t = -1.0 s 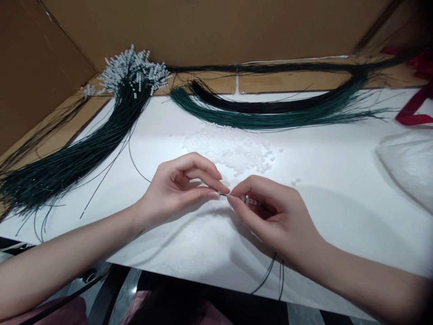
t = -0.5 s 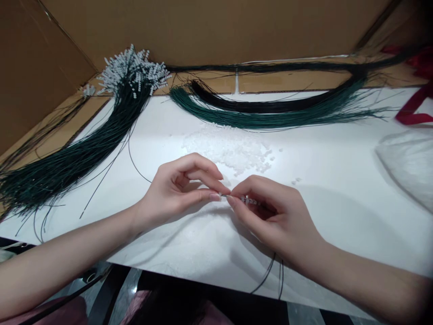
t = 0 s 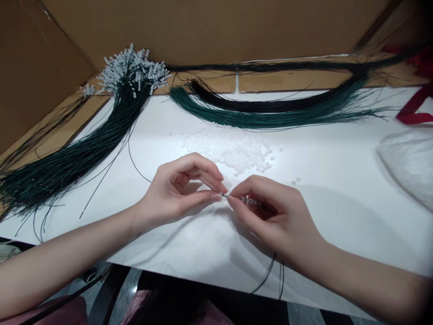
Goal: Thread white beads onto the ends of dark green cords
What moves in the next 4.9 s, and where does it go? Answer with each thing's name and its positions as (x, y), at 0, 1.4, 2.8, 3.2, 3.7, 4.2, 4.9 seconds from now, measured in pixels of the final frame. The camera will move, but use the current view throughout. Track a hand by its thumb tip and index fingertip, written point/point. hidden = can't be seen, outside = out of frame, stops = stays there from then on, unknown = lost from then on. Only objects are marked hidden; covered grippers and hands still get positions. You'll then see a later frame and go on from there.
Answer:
left hand: (221, 202)/(220, 180) (212, 191)/(216, 175) (219, 203)/(225, 186) (218, 205)/(226, 190) (217, 206)/(222, 193) (218, 207)/(218, 198) (212, 163)/(212, 159)
right hand: (237, 202)/(236, 211) (236, 200)/(235, 209) (236, 209)/(232, 203) (237, 209)/(229, 202) (238, 212)/(231, 212) (230, 208)/(234, 215) (230, 208)/(236, 216)

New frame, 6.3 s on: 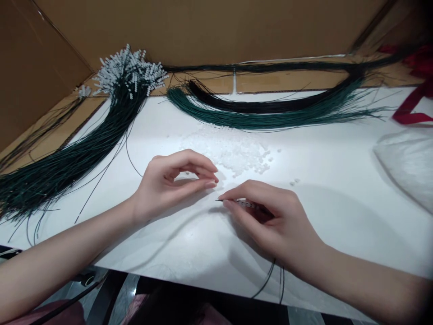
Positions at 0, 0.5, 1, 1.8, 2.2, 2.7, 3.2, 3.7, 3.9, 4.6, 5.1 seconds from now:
small white bead: (217, 184) (216, 199) (219, 206) (219, 205) (220, 206) (220, 206) (222, 205) (225, 202) (226, 201) hidden hidden
left hand: (212, 187)/(215, 174) (215, 204)/(218, 186) (218, 210)/(224, 194) (219, 211)/(224, 197) (220, 212)/(225, 197) (221, 211)/(226, 199) (222, 210)/(229, 197) (220, 212)/(227, 196) (219, 212)/(228, 195) (215, 211)/(222, 200) (214, 212)/(221, 201)
right hand: (232, 204)/(223, 207) (232, 203)/(225, 206) (233, 204)/(228, 210) (233, 206)/(227, 212) (233, 207)/(228, 214) (233, 207)/(230, 214) (234, 208)/(231, 212) (238, 210)/(234, 209) (238, 209)/(234, 208) (239, 215)/(232, 206) (235, 213)/(231, 206)

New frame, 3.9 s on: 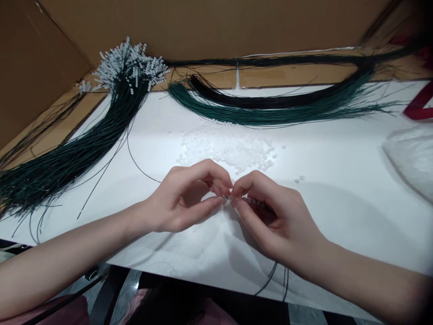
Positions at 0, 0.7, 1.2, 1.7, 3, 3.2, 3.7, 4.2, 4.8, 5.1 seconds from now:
small white bead: hidden hidden hidden hidden hidden (209, 166) (219, 198) (222, 202) stops
left hand: (222, 209)/(232, 192) (218, 208)/(226, 197) (217, 209)/(225, 198) (217, 210)/(223, 200) (206, 163)/(204, 164) (204, 158)/(202, 165) (220, 198)/(218, 188) (220, 202)/(221, 188) stops
right hand: (241, 206)/(237, 206) (242, 212)/(236, 203) (238, 211)/(234, 203) (242, 211)/(230, 209) (234, 207)/(235, 215) (235, 207)/(236, 215) (235, 203)/(236, 209) stops

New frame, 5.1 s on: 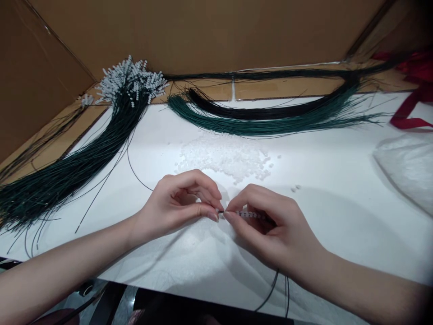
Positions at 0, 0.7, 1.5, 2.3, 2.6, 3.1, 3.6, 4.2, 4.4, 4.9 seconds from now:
small white bead: (220, 215) (219, 218) (220, 217) (222, 216) (223, 214) (223, 211) (223, 208) (226, 207) stops
right hand: (232, 216)/(232, 222) (231, 219)/(231, 227) (231, 219)/(230, 227) (232, 218)/(231, 225) (233, 216)/(232, 225) (234, 216)/(232, 224) (237, 213)/(234, 221) (236, 210)/(233, 213) (237, 210)/(235, 212) (235, 212)/(229, 211)

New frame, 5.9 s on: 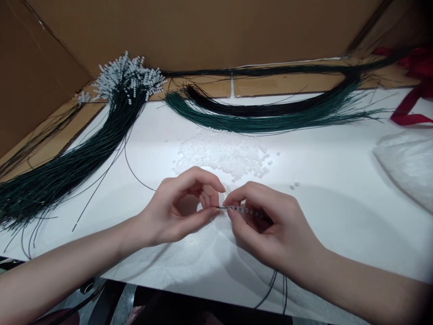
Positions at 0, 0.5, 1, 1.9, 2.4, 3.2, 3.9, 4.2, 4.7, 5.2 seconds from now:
small white bead: hidden hidden hidden hidden hidden (201, 170) (216, 208) stops
left hand: (218, 215)/(222, 194) (216, 214)/(221, 200) (213, 215)/(220, 198) (212, 219)/(219, 206) (193, 169)/(197, 164) (195, 169)/(198, 171) (213, 210)/(216, 198) (216, 213)/(217, 196) stops
right hand: (237, 214)/(230, 215) (236, 216)/(228, 216) (246, 223)/(228, 214) (230, 218)/(229, 223) (232, 216)/(229, 222) (232, 216)/(230, 222) (232, 208)/(233, 214) stops

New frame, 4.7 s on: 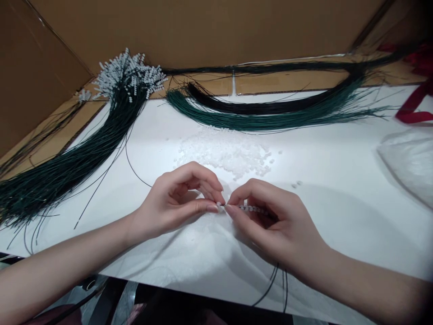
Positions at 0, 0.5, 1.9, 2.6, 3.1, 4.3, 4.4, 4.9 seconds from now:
dark green cords with white beads: (252, 209) (250, 208) (249, 210) (248, 211) (248, 212) (248, 214) stops
right hand: (233, 209)/(235, 216) (233, 209)/(235, 216) (232, 211)/(232, 219) (229, 211)/(231, 212) (229, 210)/(229, 214) (228, 212)/(227, 214) (227, 212)/(226, 212) (230, 214)/(227, 218)

